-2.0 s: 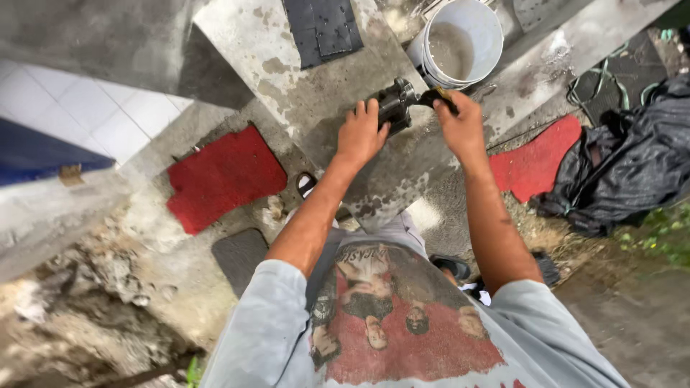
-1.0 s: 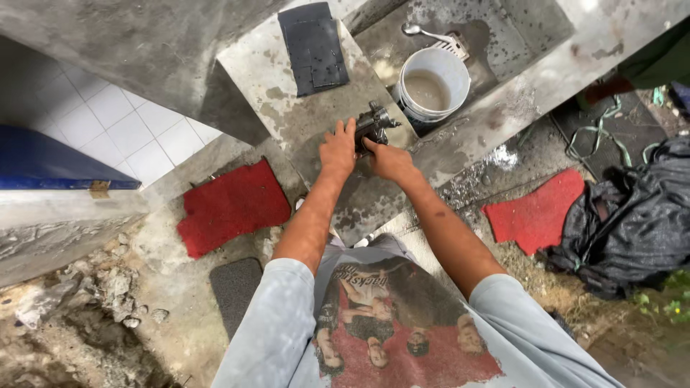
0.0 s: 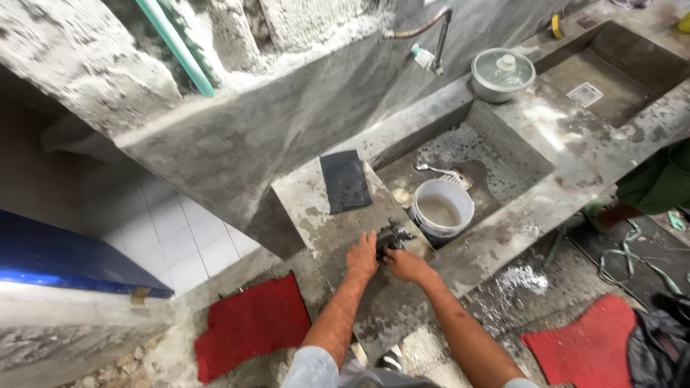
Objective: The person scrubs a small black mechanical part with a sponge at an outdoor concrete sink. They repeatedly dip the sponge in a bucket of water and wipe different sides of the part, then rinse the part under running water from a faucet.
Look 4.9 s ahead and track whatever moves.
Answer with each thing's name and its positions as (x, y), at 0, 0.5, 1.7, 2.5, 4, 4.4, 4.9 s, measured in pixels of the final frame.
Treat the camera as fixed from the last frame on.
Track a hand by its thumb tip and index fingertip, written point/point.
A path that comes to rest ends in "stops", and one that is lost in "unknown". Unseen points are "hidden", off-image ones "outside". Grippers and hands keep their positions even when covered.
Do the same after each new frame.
right hand: (383, 257)/(384, 254) (381, 254)/(383, 250) (383, 255)/(383, 247) (380, 257)/(379, 252) (385, 262)/(384, 253) (384, 269)/(384, 254) (394, 280)/(393, 251)

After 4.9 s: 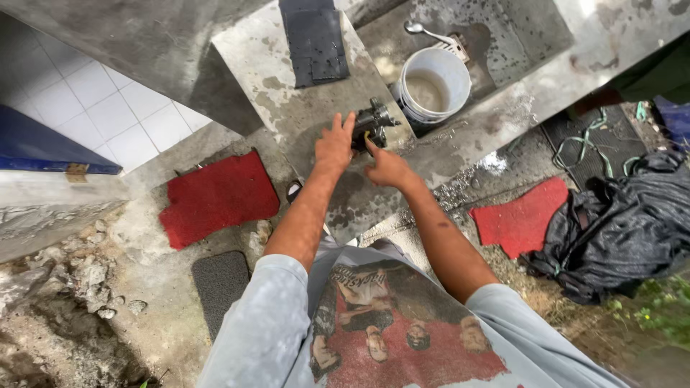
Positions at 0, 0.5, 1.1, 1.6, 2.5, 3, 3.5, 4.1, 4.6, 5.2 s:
small black sponge: (370, 138) (370, 139) (372, 138) (367, 139) (369, 137) (411, 166) (415, 163) (414, 166) (407, 176) (413, 179)
left hand: (352, 155)/(352, 112) (352, 155)/(353, 113) (354, 154)/(353, 112) (352, 156)/(351, 113) (352, 153)/(352, 110) (362, 157)/(344, 128) (399, 170)/(397, 171) (381, 165)/(390, 180) (389, 182)/(395, 182) (388, 181)/(391, 181)
right hand: (366, 166)/(367, 135) (372, 161)/(366, 138) (370, 158)/(367, 138) (371, 156)/(364, 137) (370, 157)/(364, 136) (414, 165)/(408, 152) (415, 166)/(418, 149) (414, 169)/(416, 159) (422, 172)/(403, 161) (412, 177)/(413, 163)

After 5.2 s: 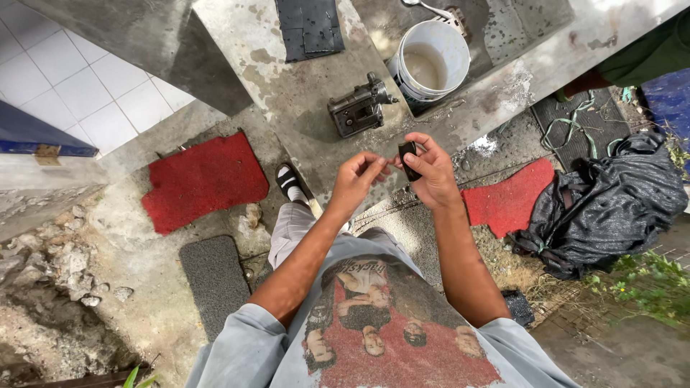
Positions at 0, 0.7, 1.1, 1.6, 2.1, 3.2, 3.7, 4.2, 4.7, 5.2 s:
small black sponge: (410, 160) (385, 165) (391, 163) (390, 169) (383, 158) (364, 122) (362, 120) hidden hidden hidden
left hand: (383, 161)/(386, 162) (373, 157)/(378, 158) (381, 154)/(380, 160) (377, 159)/(374, 166) (369, 146)/(369, 156) (349, 138)/(348, 100) (347, 135)/(345, 102) (338, 137)/(338, 106) (340, 134)/(340, 105) (347, 136)/(345, 103)
right hand: (409, 157)/(410, 143) (390, 167)/(385, 165) (392, 163)/(387, 160) (389, 165)/(382, 167) (388, 154)/(382, 155) (377, 141)/(364, 119) (375, 143)/(363, 119) (366, 147)/(356, 123) (372, 145)/(359, 125) (382, 138)/(363, 120)

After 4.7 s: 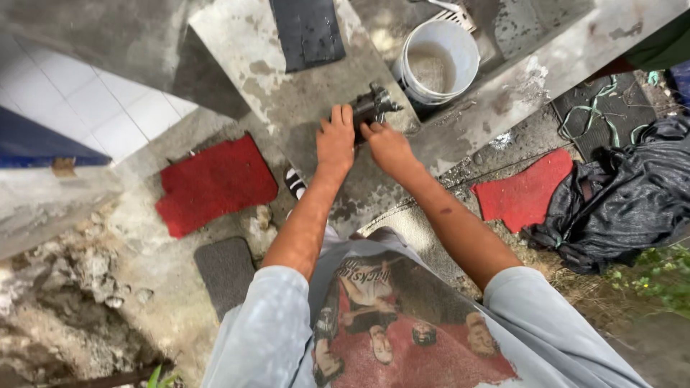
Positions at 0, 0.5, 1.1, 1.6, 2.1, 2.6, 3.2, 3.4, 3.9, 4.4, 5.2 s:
black mechanical part: (368, 109) (372, 104) (372, 111) (370, 118) (370, 122) (363, 117) (368, 121) (367, 122) (364, 124) (362, 121) (364, 111)
small black sponge: hidden hidden (369, 127) (398, 107) (425, 88) (381, 106) (439, 60) (423, 89) (373, 107) (438, 93) (439, 70)
left hand: (345, 138)/(345, 109) (352, 140)/(349, 106) (352, 141)/(349, 109) (359, 156)/(345, 114) (362, 161)/(348, 121) (363, 135)/(346, 115) (360, 150)/(350, 116) (363, 148)/(348, 119) (361, 134)/(346, 116) (349, 133)/(341, 137) (377, 108)/(357, 121)
right hand: (379, 148)/(365, 128) (389, 140)/(369, 123) (386, 149)/(371, 126) (432, 119)/(422, 97) (410, 74)/(406, 83) (388, 103)/(375, 110) (432, 62)/(429, 58) (412, 79)/(406, 81) (376, 108)/(366, 112) (444, 91)/(433, 92) (439, 65)/(436, 57)

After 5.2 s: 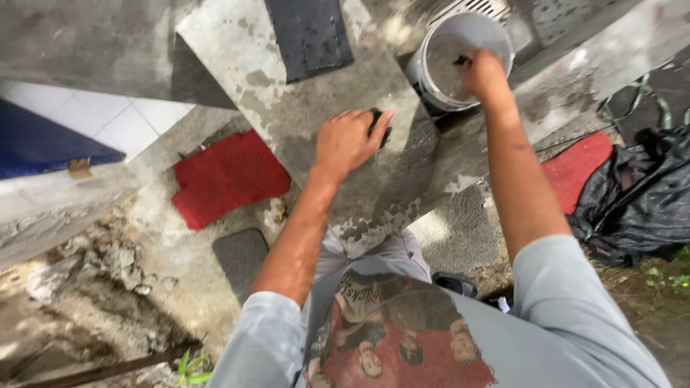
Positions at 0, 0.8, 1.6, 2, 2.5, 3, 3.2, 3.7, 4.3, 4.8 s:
black mechanical part: (376, 122) (375, 105) (381, 104) (379, 100) (375, 103) (378, 103) (368, 103) (373, 107) (364, 103) (362, 104)
small black sponge: (463, 60) (388, 139) hidden hidden hidden hidden hidden hidden hidden hidden
left hand: (390, 117)/(368, 129) (390, 104)/(368, 112) (397, 104)/(370, 107) (395, 101)/(370, 104) (389, 101)/(366, 102) (395, 107)/(372, 104) (387, 99)/(361, 101) (387, 107)/(362, 102) (384, 88)/(356, 87) (384, 82)/(354, 85)
right hand: (463, 54)/(459, 45) (392, 153)/(391, 138) (377, 148)/(362, 133) (371, 143)/(369, 128) (363, 142)/(362, 125) (370, 147)/(361, 126) (366, 147)/(359, 121) (368, 155)/(359, 123) (368, 143)/(359, 107) (368, 137)/(360, 105)

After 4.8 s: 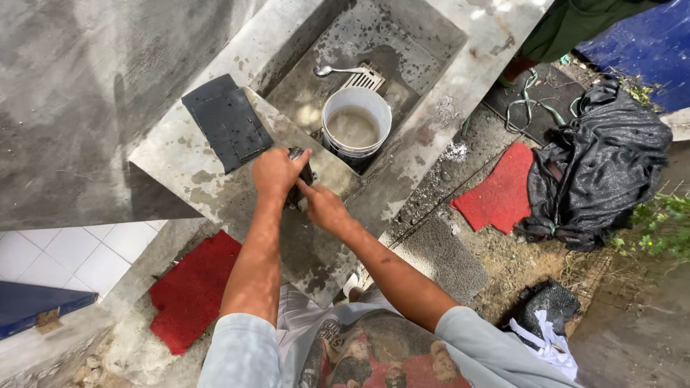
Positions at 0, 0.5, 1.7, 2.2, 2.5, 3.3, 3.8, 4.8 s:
left hand: (310, 152)/(289, 162) (308, 149)/(287, 159) (310, 151)/(289, 161) (310, 146)/(288, 157) (312, 146)/(291, 156) (313, 146)/(292, 159) (313, 145)/(292, 160) (323, 169)/(301, 174)
right hand: (313, 199)/(297, 175) (313, 196)/(298, 175) (314, 200)/(297, 174) (316, 198)/(297, 171) (317, 196)/(300, 173) (321, 199)/(301, 174) (321, 196)/(302, 174) (375, 215)/(362, 190)

